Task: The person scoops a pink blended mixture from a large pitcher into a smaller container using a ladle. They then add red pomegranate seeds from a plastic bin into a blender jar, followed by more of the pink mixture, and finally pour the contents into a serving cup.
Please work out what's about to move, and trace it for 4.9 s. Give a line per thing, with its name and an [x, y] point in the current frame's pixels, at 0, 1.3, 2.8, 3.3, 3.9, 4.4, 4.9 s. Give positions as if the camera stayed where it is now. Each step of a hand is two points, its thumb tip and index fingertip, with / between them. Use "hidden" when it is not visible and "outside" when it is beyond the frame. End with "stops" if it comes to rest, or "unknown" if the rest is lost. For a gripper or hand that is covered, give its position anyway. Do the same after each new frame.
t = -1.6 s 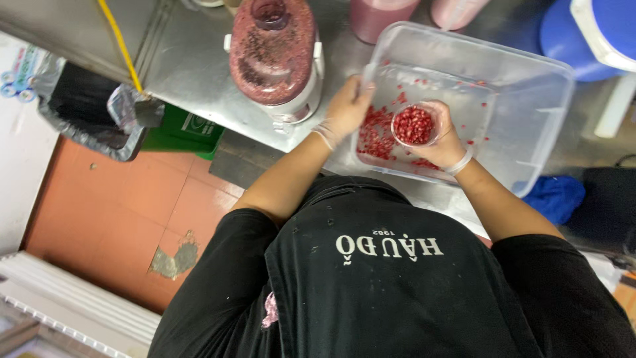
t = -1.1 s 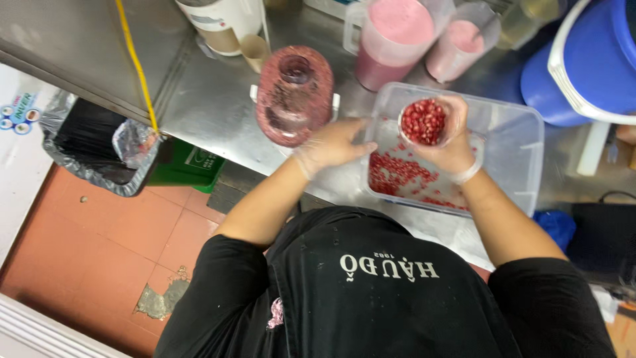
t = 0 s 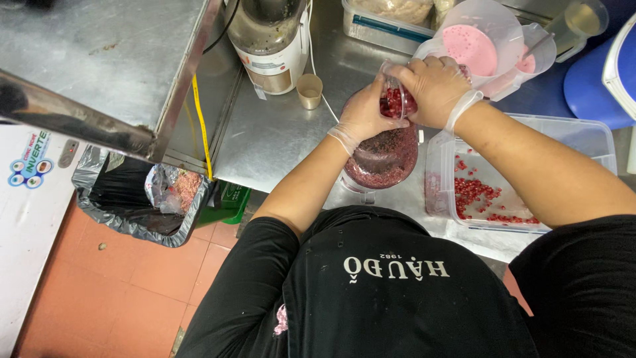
clear plastic cup: [415, 92] [419, 90] [412, 96] [484, 115] [489, 192] stops
left hand: [404, 129]/[383, 64] [405, 127]/[376, 55] [406, 126]/[375, 54] [404, 120]/[414, 93] [405, 122]/[415, 91] [325, 139]/[331, 136] [328, 162]/[327, 152]
right hand: [408, 115]/[385, 69] [411, 114]/[379, 74] [410, 119]/[377, 76] [473, 141]/[503, 107] [446, 238]/[447, 228] [391, 235]/[388, 229] [409, 118]/[407, 107]

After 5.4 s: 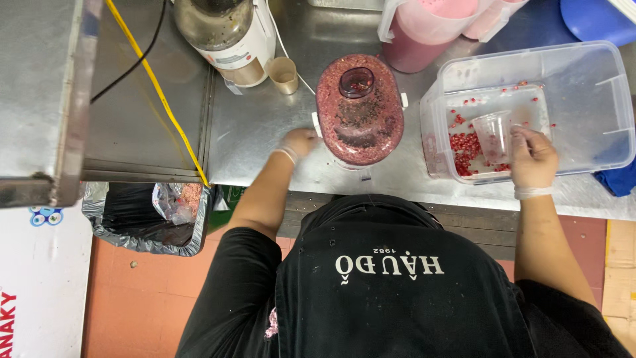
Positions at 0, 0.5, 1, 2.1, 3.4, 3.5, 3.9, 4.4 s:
clear plastic cup: [494, 137] [495, 142] [509, 126] [511, 130] [507, 135] [506, 135] [510, 133] [511, 133]
left hand: [318, 138]/[316, 133] [387, 66]/[366, 30] unknown
right hand: [516, 136]/[514, 130] [501, 148]/[509, 133] [507, 130]/[509, 120] [515, 132]/[519, 122] [536, 126]/[540, 125] stops

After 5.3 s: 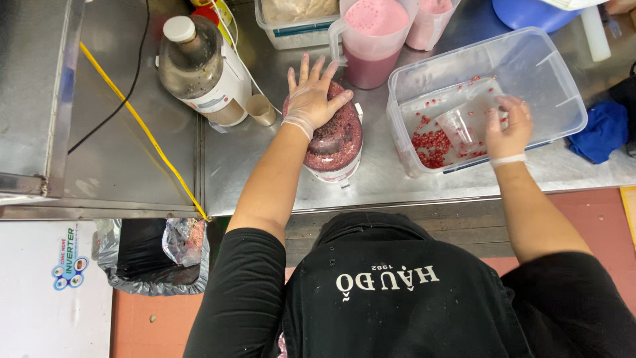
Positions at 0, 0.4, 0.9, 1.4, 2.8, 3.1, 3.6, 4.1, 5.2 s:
small clear juice collecting jug with handle: hidden hidden [359, 170] [359, 170] [350, 171] [352, 172] [361, 164] [387, 179] hidden
left hand: [351, 97]/[335, 63] [353, 98]/[337, 65] [367, 93]/[347, 63] [374, 90]/[355, 63] [384, 100]/[363, 45] [384, 97]/[359, 47] [384, 95]/[358, 61] [385, 92]/[360, 66] [382, 88]/[363, 47]
right hand: [485, 116]/[487, 106] [365, 185]/[363, 177] [348, 178]/[348, 179] [361, 173]/[358, 177] [366, 173]/[361, 180] [366, 173]/[360, 178] [368, 179]/[363, 184] [401, 197]/[395, 202] unknown

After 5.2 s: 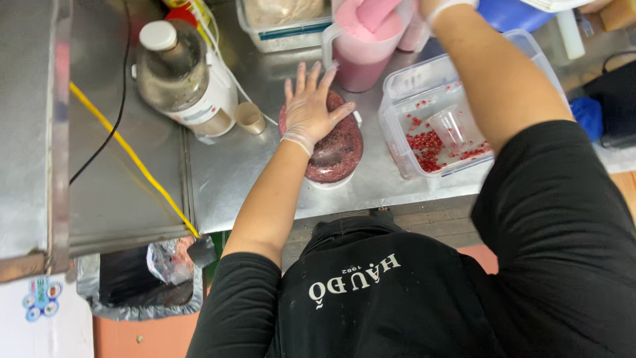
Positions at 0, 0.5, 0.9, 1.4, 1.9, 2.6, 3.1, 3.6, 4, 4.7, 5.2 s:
clear plastic cup: [449, 129] [449, 129] [449, 129] [449, 129] [438, 117] [477, 113] [451, 132] [454, 101] [508, 104] [421, 143] [440, 117]
clear rectangular plastic bin: [465, 109] [465, 109] [465, 109] [465, 109] [465, 109] [465, 109] [519, 113] [517, 115] [508, 112] [506, 105] [472, 104]
small clear juice collecting jug with handle: hidden outside [385, 182] [339, 178] [336, 187] stops
left hand: [354, 108]/[334, 67] [307, 100]/[311, 81] [291, 155]/[301, 164] [299, 159]/[301, 170] [288, 164]/[290, 176] [417, 139]/[391, 130] [438, 135]/[433, 115] [443, 132]/[437, 112] [438, 130]/[430, 116] [448, 110]/[441, 101] [406, 117]/[402, 120]

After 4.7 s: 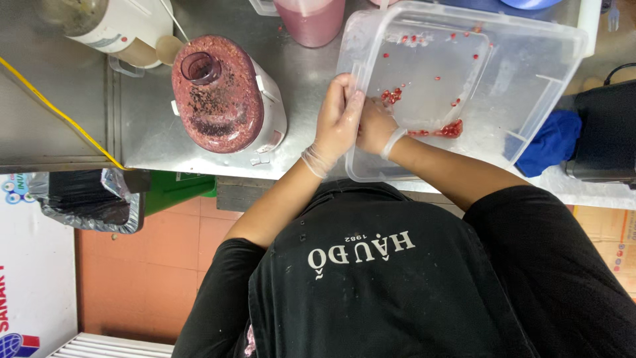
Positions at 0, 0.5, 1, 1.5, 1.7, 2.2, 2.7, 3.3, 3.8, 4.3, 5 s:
clear plastic cup: [364, 119] [392, 93] [346, 67] [194, 50] [190, 52] [201, 54] [282, 62] [532, 62] [554, 81] [498, 78] [424, 105]
clear rectangular plastic bin: [455, 94] [434, 82] [447, 89] [447, 89] [447, 89] [447, 89] [447, 89] [435, 85] [456, 87] [466, 88] [481, 75]
left hand: [359, 94]/[357, 80] [336, 88]/[336, 90] [284, 128]/[271, 101] [225, 94]/[141, 21] [226, 92]/[143, 21] [230, 89]/[145, 22] [217, 88]/[154, 26] [349, 92]/[339, 82] [365, 113]/[363, 84] [372, 108]/[365, 74] [383, 107]/[370, 62]
right hand: [353, 130]/[348, 110] [388, 117]/[386, 77] [350, 98]/[345, 36] [214, 75]/[169, 41] [204, 72]/[166, 41] [206, 73]/[164, 38] [287, 96]/[286, 25] [514, 88]/[537, 64] [536, 90]/[573, 57] [492, 95]/[487, 68] [419, 121]/[421, 90]

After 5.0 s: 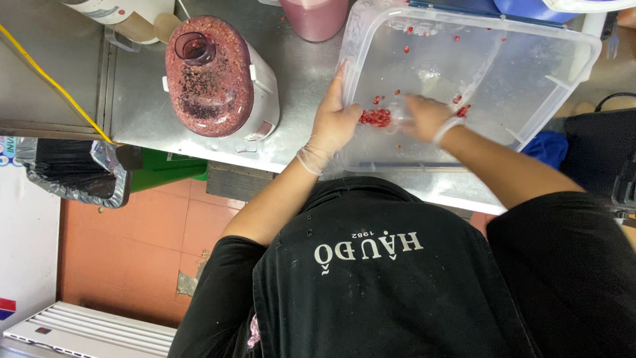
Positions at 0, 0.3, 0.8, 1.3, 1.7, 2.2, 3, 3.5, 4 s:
clear plastic cup: [402, 113] [363, 105] [388, 101] [312, 62] [194, 27] [194, 19] [347, 55] [414, 114] [414, 114]
clear rectangular plastic bin: [457, 89] [458, 90] [440, 87] [415, 106] [415, 106] [415, 106] [415, 106] [455, 96] [445, 97]
left hand: [355, 109]/[346, 60] [361, 114]/[349, 60] [340, 98]/[338, 77] [289, 98]/[257, 30] [184, 87]/[102, 0] [196, 68]/outside [210, 116]/[205, 107] [228, 170]/[225, 177] [284, 190]/[276, 188]
right hand: [395, 129]/[401, 97] [354, 118]/[350, 104] [385, 121]/[376, 82] [284, 99]/[285, 29] [189, 54]/[137, 7] [173, 51]/[127, 11] [323, 87]/[346, 32] [482, 130]/[519, 115] [432, 156]/[431, 153]

